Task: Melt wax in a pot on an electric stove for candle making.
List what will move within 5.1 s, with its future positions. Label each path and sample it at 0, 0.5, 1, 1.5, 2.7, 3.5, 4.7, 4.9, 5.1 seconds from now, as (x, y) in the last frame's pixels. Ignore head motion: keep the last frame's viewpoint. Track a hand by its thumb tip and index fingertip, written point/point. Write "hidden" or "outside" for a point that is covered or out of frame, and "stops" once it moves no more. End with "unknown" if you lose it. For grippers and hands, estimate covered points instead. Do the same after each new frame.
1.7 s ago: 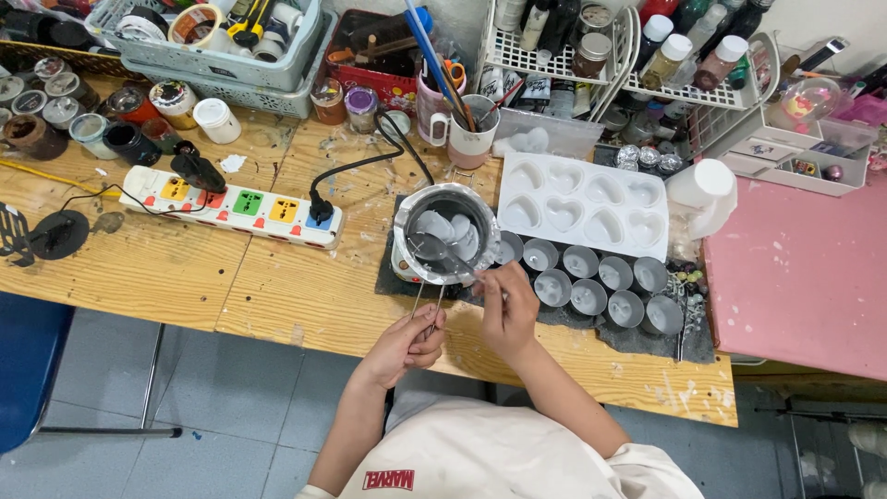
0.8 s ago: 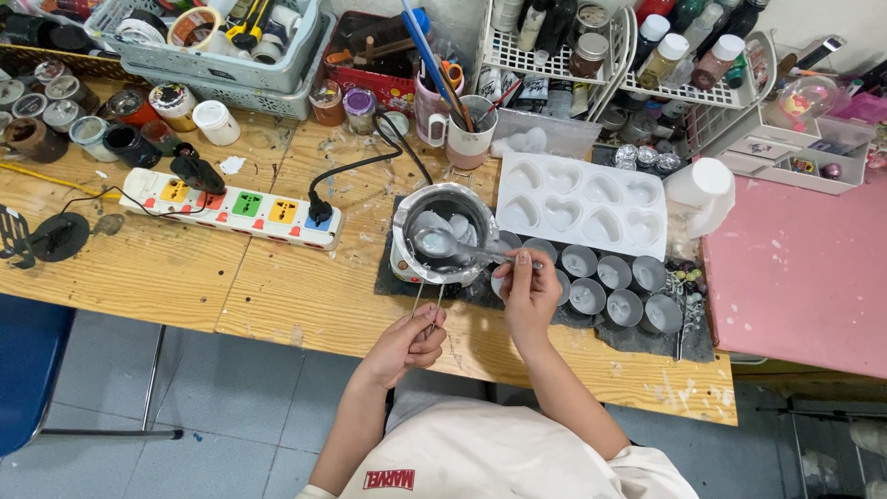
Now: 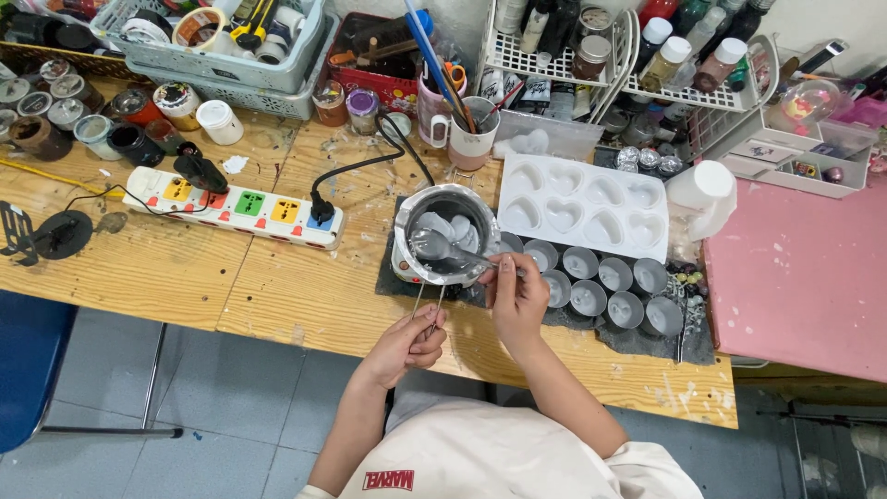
metal spoon: (466, 256) (458, 264) (454, 269) (469, 254) (475, 247) (473, 248) (624, 257) (717, 283) (753, 294)
right hand: (503, 262)/(493, 261) (485, 275)/(480, 274) (478, 282)/(474, 281) (509, 264)/(497, 263) (526, 245)/(511, 248) (520, 246)/(505, 249) (685, 275)/(668, 274) (775, 310)/(757, 307) (804, 325)/(787, 323)

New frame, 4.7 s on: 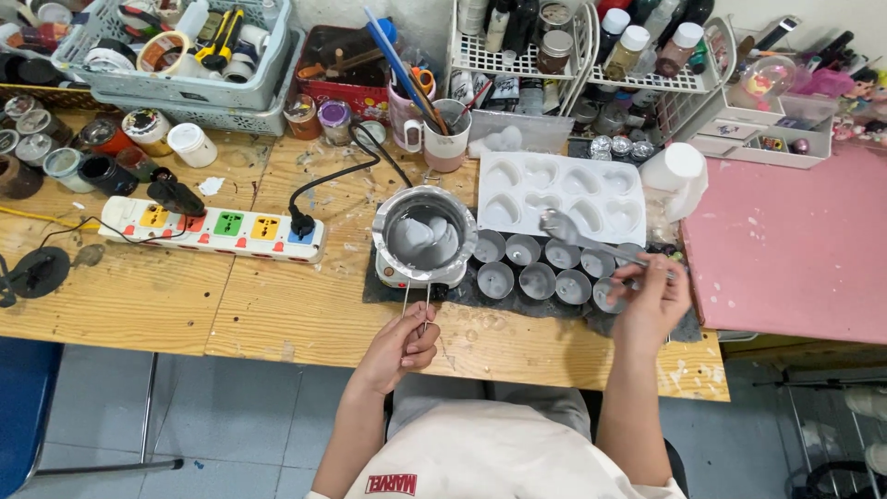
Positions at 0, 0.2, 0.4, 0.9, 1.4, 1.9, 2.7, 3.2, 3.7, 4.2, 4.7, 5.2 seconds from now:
metal spoon: (601, 247) (693, 265) (728, 272) (727, 270) (671, 292) (661, 286) stops
metal tweezers: (669, 311) (669, 311) (669, 311) (669, 311) (669, 311) (669, 311) (674, 310) (693, 300) (676, 258) (441, 265) (417, 252) (429, 247)
right hand: (660, 259)/(645, 260) (749, 286)/(732, 285) (778, 298)/(762, 298) (760, 291)/(750, 288) (682, 321)/(683, 305) (676, 327)/(683, 324) (669, 324)/(681, 320) (680, 299)/(689, 291) (659, 261)/(668, 254) (432, 269)/(436, 255) (411, 260)/(415, 247) (431, 253)/(436, 243)

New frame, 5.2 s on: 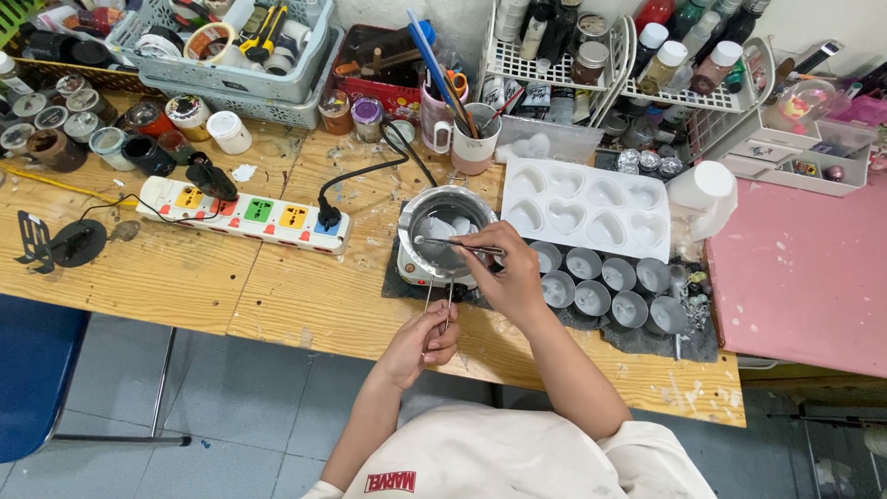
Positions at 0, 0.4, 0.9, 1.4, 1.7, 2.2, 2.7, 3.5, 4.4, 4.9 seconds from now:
metal spoon: (678, 295) (678, 295) (678, 295) (678, 295) (678, 295) (678, 295) (688, 311) (729, 293) (493, 245) (479, 248)
metal tweezers: (460, 245) (562, 251) (756, 319) (744, 321) (747, 327) (713, 331) (699, 334) stops
right hand: (460, 252)/(466, 242) (556, 256)/(567, 252) (743, 311)/(764, 316) (733, 318)/(751, 326) (732, 322)/(751, 327) (716, 350)/(715, 322) (681, 346)/(695, 348) (749, 306)/(758, 308) (522, 244)/(516, 243) (531, 230)/(516, 239)

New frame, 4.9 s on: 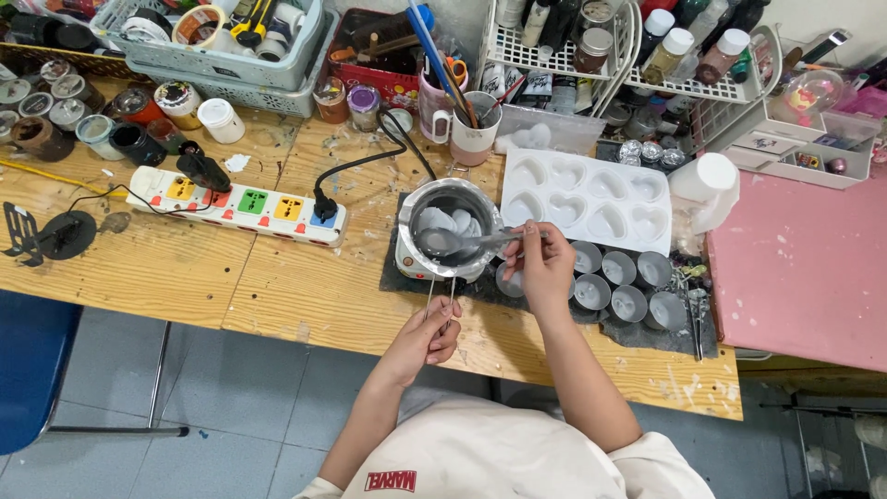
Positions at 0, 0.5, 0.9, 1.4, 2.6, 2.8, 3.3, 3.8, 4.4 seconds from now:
metal spoon: (477, 241) (501, 224) (476, 246) (491, 223) (490, 214) (492, 218) (482, 226) (467, 230) (474, 211)
right hand: (530, 224)/(515, 233) (532, 237)/(524, 233) (512, 245)/(503, 248) (536, 224)/(522, 224) (523, 227)/(514, 222) (516, 234)/(512, 228) (497, 237)/(496, 230) (481, 229)/(479, 215) (484, 201)/(494, 207)

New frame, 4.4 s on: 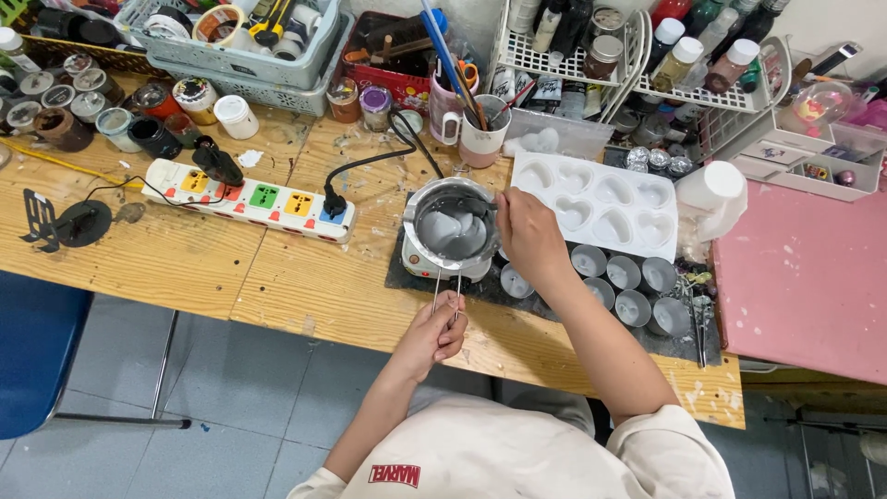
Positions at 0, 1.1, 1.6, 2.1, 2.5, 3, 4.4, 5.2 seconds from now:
metal spoon: (485, 211) (474, 221) (485, 215) (489, 212) (472, 238) (482, 227) (471, 247) (457, 252)
right hand: (496, 201)/(505, 207) (485, 221)/(493, 223) (493, 208)/(505, 213) (505, 189)/(508, 206) (479, 233)/(486, 235) (492, 241)/(501, 235) (481, 286)/(483, 268) (472, 275)/(473, 262)

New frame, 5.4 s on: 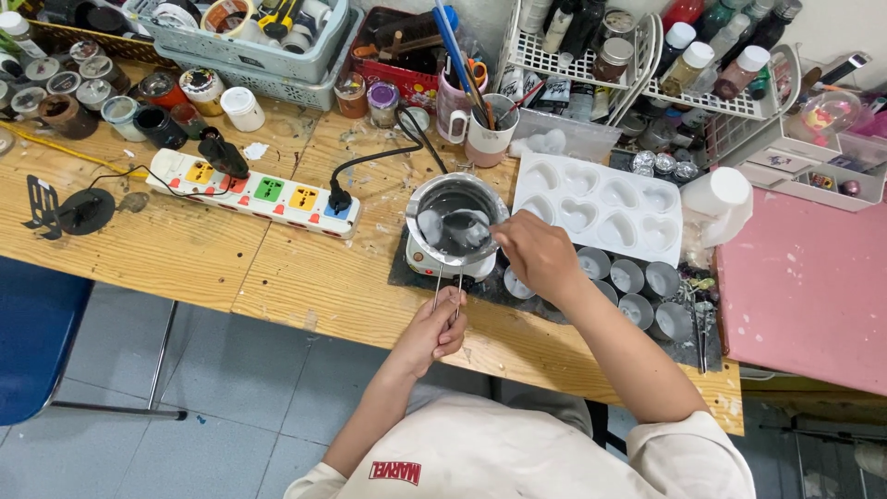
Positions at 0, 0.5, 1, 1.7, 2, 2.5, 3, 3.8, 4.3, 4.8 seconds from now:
metal spoon: (478, 227) (493, 237) (508, 213) (488, 243) (503, 219) (489, 242) (497, 226) (483, 243) (511, 218) (493, 240)
right hand: (494, 236)/(497, 233) (524, 220)/(514, 234) (550, 209)/(536, 214) (535, 223)/(518, 235) (559, 212)/(539, 219) (519, 240)/(512, 240) (553, 216)/(535, 224) (528, 229)/(512, 240) (549, 230)/(540, 230) (526, 237)/(519, 240)

